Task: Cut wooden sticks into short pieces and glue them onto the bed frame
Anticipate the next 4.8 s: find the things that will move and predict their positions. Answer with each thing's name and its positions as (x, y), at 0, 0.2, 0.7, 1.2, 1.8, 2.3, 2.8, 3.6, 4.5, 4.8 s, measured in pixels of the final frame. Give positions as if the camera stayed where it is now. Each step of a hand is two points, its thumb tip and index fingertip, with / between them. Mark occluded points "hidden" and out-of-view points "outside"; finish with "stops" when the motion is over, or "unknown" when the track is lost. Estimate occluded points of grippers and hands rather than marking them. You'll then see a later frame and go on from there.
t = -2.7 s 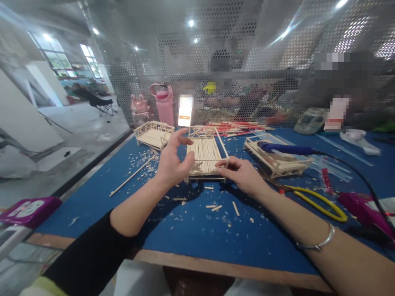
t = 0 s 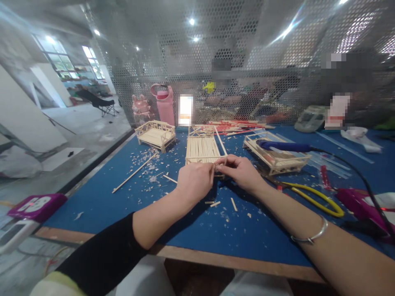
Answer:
left hand: (212, 167)/(210, 173) (209, 169)/(209, 171) (195, 161)/(194, 134) (197, 168)/(196, 139) (196, 168)/(195, 138) (200, 164)/(205, 138) (208, 158)/(210, 148) (205, 171)/(215, 144) (207, 166)/(221, 147) (205, 166)/(220, 148)

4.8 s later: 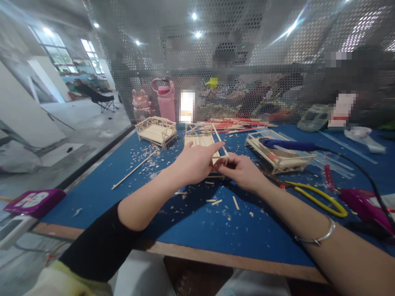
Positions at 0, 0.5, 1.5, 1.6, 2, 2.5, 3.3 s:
left hand: (207, 164)/(223, 145) (199, 170)/(217, 144) (211, 167)/(220, 143) (212, 167)/(219, 143) (205, 147)/(205, 155) (208, 171)/(212, 166) (211, 168)/(209, 169)

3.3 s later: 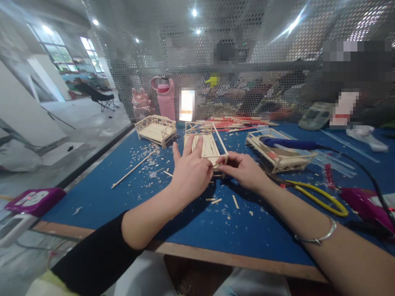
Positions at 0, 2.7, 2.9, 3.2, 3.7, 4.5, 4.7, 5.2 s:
blue hot glue gun: (290, 143) (282, 186) (258, 192) (246, 188) (244, 189) (247, 190) (252, 191) (290, 151)
left hand: (210, 167)/(208, 168) (201, 180)/(206, 166) (201, 180)/(206, 165) (201, 181)/(206, 160) (202, 184)/(202, 153) unknown
right hand: (218, 167)/(217, 166) (269, 196)/(272, 187) (253, 204)/(248, 190) (243, 199)/(238, 187) (242, 200)/(235, 187) (242, 200)/(236, 188) (245, 201)/(241, 190) (288, 155)/(290, 146)

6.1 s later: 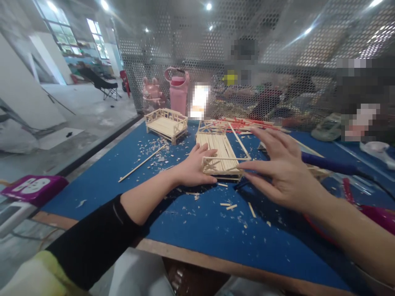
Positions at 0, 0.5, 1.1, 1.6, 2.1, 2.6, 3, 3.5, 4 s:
left hand: (216, 183)/(218, 152) (216, 183)/(216, 152) (216, 182)/(216, 152) (216, 182)/(219, 153) (216, 183)/(218, 153) (220, 165)/(214, 135) (235, 162)/(246, 123) (239, 164)/(250, 129) (236, 164)/(248, 131)
right hand: (245, 171)/(238, 169) (233, 169)/(230, 168) (234, 167)/(230, 169) (232, 168)/(230, 170) (234, 167)/(229, 169) (263, 165)/(262, 158) (249, 174)/(247, 170) (245, 170)/(243, 168) (243, 168)/(243, 172)

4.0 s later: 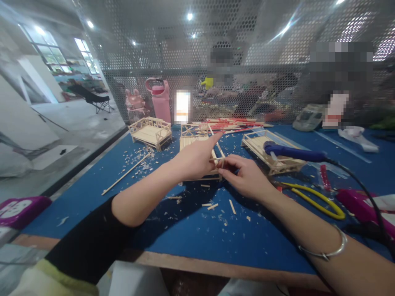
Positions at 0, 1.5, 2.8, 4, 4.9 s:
left hand: (214, 166)/(222, 133) (201, 175)/(216, 140) (213, 169)/(222, 140) (206, 170)/(217, 144) (197, 172)/(211, 145)
right hand: (220, 169)/(222, 173) (214, 173)/(214, 173) stops

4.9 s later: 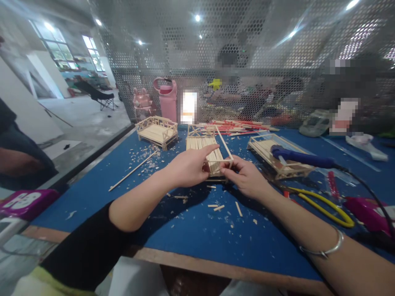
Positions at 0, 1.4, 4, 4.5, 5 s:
left hand: (204, 172)/(218, 146) (204, 168)/(217, 139) (173, 147)/(177, 144) (175, 144)/(176, 135) (175, 148)/(179, 147)

